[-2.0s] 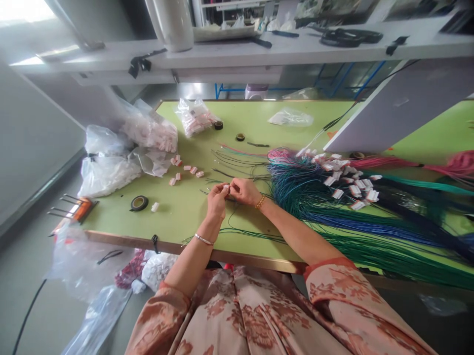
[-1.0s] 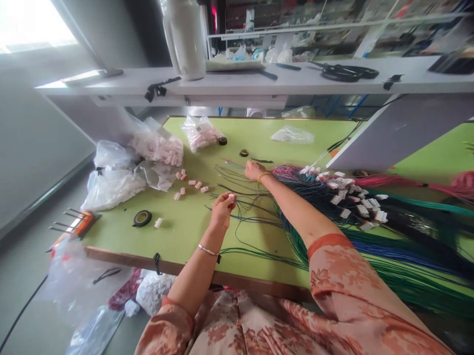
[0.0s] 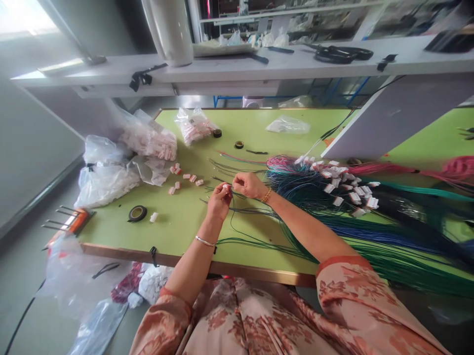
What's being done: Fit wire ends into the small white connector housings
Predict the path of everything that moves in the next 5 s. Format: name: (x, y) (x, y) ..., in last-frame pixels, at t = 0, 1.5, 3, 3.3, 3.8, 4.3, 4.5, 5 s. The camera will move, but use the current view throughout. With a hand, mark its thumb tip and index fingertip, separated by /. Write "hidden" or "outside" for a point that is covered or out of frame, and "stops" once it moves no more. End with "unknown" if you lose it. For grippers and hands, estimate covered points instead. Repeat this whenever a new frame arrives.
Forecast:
thin pink wire: (231, 157) (236, 157) (224, 174) (233, 187) (236, 187) (235, 190) (234, 189) hidden
right hand: (234, 187)/(235, 188) (239, 158)/(238, 160) (224, 176)/(226, 177) (234, 189)/(235, 190) (238, 191)/(239, 191) (235, 192)/(236, 193) (234, 192)/(235, 194) (236, 198)/(237, 189)

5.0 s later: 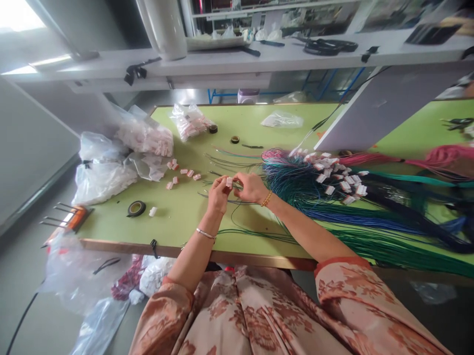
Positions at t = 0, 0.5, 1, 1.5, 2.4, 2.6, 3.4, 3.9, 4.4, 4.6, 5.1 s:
small white connector housing: (229, 182) (323, 151) (292, 153) hidden hidden hidden hidden hidden hidden hidden hidden
small white connector housing: (170, 185) (170, 185) (170, 185) (171, 188) (173, 191) (175, 198) (192, 210) (196, 212) (199, 218) stops
thin green wire: hidden hidden hidden hidden (199, 219) (197, 219) (198, 216) (203, 218) (203, 221) (203, 221) (209, 223)
left hand: (227, 178)/(226, 178) (216, 178)/(223, 181) (222, 175)/(225, 176) unknown
right hand: (233, 190)/(233, 182) (317, 154)/(323, 148) (295, 157)/(294, 154) (248, 195)/(245, 195) (204, 221)/(202, 220) (202, 219)/(200, 219) (199, 219)/(200, 219) (204, 220)/(206, 221) (203, 225)/(205, 228) (205, 217)/(207, 220) (212, 192)/(212, 194)

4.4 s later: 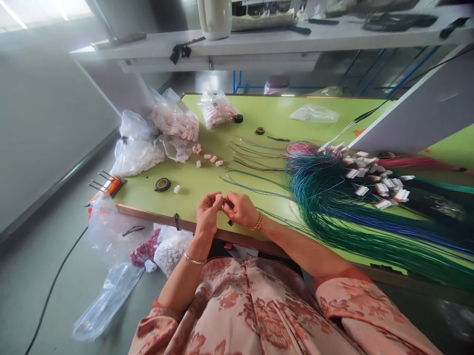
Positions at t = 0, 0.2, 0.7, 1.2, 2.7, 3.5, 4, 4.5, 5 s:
small white connector housing: (219, 198) (218, 199) (217, 198) (226, 188) (232, 193) (227, 192) (225, 187) (231, 186) (231, 187)
thin green wire: (224, 201) (224, 201) (230, 203) (236, 203) (238, 217) (238, 209) (237, 206) (238, 210) (240, 211)
thin teal wire: hidden (231, 181) (229, 180) (236, 184) (238, 195) hidden hidden hidden hidden
thin black wire: hidden hidden hidden hidden (242, 172) (237, 167) (226, 165) (238, 187) (239, 187)
left hand: (223, 196)/(219, 195) (222, 197)/(219, 195) (219, 195)/(218, 194) (227, 187)/(226, 184) (239, 192)/(233, 191) (231, 189)/(229, 189) (228, 186)/(226, 184) (232, 186)/(228, 182) (233, 187)/(229, 183)
right hand: (224, 205)/(225, 208) (227, 197)/(227, 201) (233, 177)/(233, 179) (237, 184)/(238, 186) (238, 198)/(240, 201) (240, 169)/(239, 168) (226, 168)/(227, 171) (239, 190)/(239, 191) (240, 192)/(240, 192)

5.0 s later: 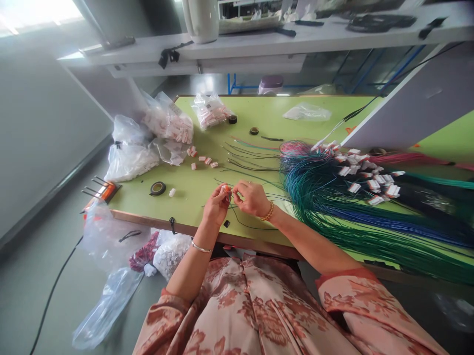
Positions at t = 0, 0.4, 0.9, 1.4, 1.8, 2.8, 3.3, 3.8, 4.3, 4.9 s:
small white connector housing: (226, 189) (227, 190) (227, 190) (226, 188) (230, 188) (227, 187) (229, 180) (233, 182) (233, 183) (237, 182)
thin dark wire: hidden hidden hidden hidden hidden (230, 153) (236, 177) (239, 183) stops
left hand: (227, 189)/(224, 185) (227, 188)/(225, 186) (230, 188)/(227, 188) (230, 186)/(227, 186) (234, 186)/(231, 187) (229, 184)/(227, 184) (230, 179)/(227, 178) (234, 183)/(230, 179) (236, 183)/(232, 182) (239, 181)/(236, 181)
right hand: (234, 193)/(235, 194) (235, 194)/(234, 195) (234, 196)/(235, 197) (235, 195)/(236, 197) (237, 190)/(238, 193) (232, 158)/(230, 160) (236, 180)/(238, 181) (241, 187)/(241, 187) (239, 187)/(242, 189) (242, 183)/(243, 186)

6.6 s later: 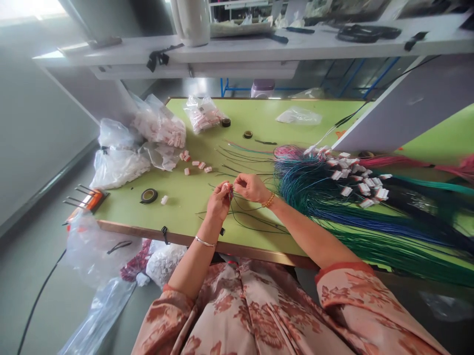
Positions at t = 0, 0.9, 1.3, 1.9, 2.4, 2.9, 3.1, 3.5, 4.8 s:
thin gray wire: hidden hidden hidden hidden hidden (234, 152) (225, 148) (213, 150) (235, 182)
right hand: (233, 187)/(235, 188) (235, 189)/(237, 190) (234, 190)/(236, 191) (236, 190)/(237, 192) (240, 173)/(240, 176) (238, 159)/(237, 158) (227, 152)/(226, 153) (214, 155)/(214, 156) (237, 184)/(238, 186)

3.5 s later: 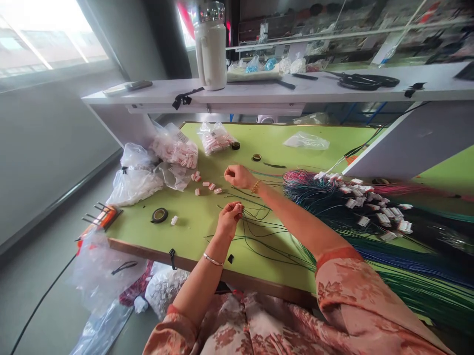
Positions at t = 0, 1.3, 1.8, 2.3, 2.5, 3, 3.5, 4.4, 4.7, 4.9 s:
small white connector housing: (239, 207) (242, 207) (242, 208) (239, 206) (241, 207) (243, 208) (249, 195) (254, 192) (253, 192) (250, 193)
thin gray wire: (225, 174) (246, 205) (247, 206) hidden hidden hidden hidden hidden hidden hidden
thin pink wire: hidden hidden (248, 169) (248, 169) (246, 167) (243, 165) (260, 183) (260, 190) (258, 189) (255, 190)
left hand: (242, 204)/(239, 204) (246, 205)/(242, 204) (245, 205)/(242, 204) (242, 203)/(239, 202) (244, 204)/(241, 204) (245, 205)/(243, 205) (253, 193)/(249, 191) (258, 191)/(253, 190) (256, 190)/(251, 190) (254, 190)/(249, 190)
right hand: (226, 178)/(226, 179) (247, 208)/(248, 210) (247, 208)/(248, 211) (248, 181)/(247, 184) (249, 169)/(247, 170) (245, 169)/(244, 170) (260, 187)/(259, 188) (260, 192)/(260, 193) (257, 192)/(258, 193) (255, 191)/(254, 193)

